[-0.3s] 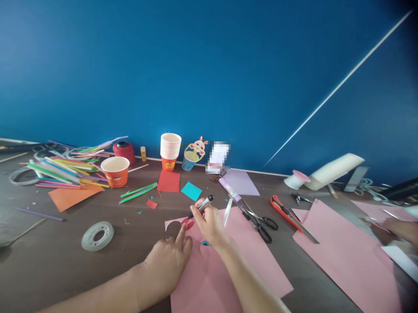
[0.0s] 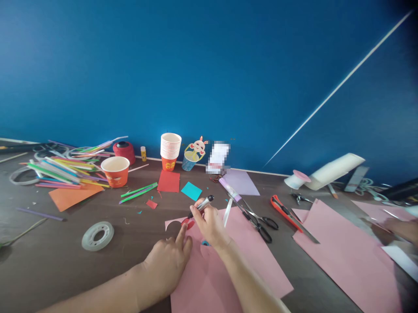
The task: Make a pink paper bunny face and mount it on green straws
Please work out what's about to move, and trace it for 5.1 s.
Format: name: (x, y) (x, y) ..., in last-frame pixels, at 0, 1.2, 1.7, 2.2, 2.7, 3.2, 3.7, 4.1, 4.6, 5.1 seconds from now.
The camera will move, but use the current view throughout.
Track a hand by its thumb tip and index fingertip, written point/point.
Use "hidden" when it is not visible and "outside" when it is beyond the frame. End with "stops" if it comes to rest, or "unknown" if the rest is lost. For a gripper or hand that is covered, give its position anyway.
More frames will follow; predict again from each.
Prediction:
black and white marker pen: (201, 206) (206, 215) (197, 216) (190, 223) (187, 221) (205, 203) (194, 198) (190, 200) stops
small red paper cutout: (185, 222) (181, 217) (179, 218) (178, 218) (178, 218) (173, 216) (175, 214) stops
left hand: (179, 257)/(187, 241) (179, 250)/(188, 235) (177, 255)/(186, 240) (183, 249)/(186, 240) (171, 233)/(174, 229) (167, 216)/(174, 216) stops
right hand: (194, 205)/(194, 210) (197, 208)/(193, 204) (193, 216)/(190, 208) (186, 223)/(180, 215) (185, 224)/(178, 216) (198, 201)/(194, 197) (188, 199)/(184, 199) (185, 203)/(182, 203) stops

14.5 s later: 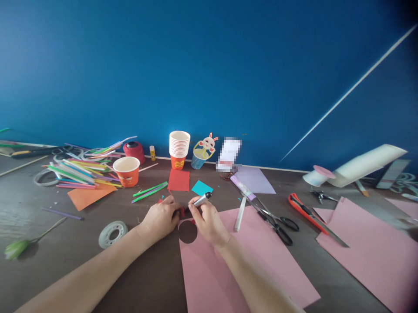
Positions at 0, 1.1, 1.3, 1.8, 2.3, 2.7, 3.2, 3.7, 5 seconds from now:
black and white marker pen: (199, 202) (216, 197) (217, 203) (204, 219) (203, 219) (203, 215) (212, 199) (204, 200) (203, 201)
small red paper cutout: (194, 222) (194, 222) (194, 222) (196, 222) (192, 219) (191, 213) (192, 211) (190, 214) (191, 215)
left hand: (178, 212)/(183, 210) (176, 210)/(181, 207) (174, 209)/(179, 204) (191, 248)/(198, 247) (192, 245)/(197, 237) (191, 239)/(194, 231) (195, 249)/(193, 229) (197, 256)/(195, 229) (197, 258)/(195, 231)
right hand: (193, 205)/(189, 206) (208, 197)/(204, 192) (211, 199)/(208, 193) (208, 218)/(198, 212) (201, 218)/(194, 212) (203, 218)/(193, 211) (204, 199)/(198, 197) (197, 201)/(193, 204) (197, 202)/(192, 205)

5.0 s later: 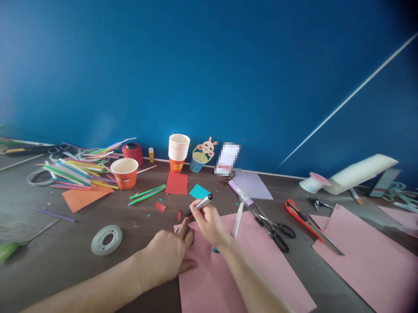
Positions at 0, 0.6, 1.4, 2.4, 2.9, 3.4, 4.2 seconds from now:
right hand: (195, 206)/(190, 209) (196, 206)/(192, 210) (198, 204)/(195, 207) (199, 204)/(194, 208) (199, 204)/(195, 207) (199, 204)/(194, 209) (202, 203)/(198, 205)

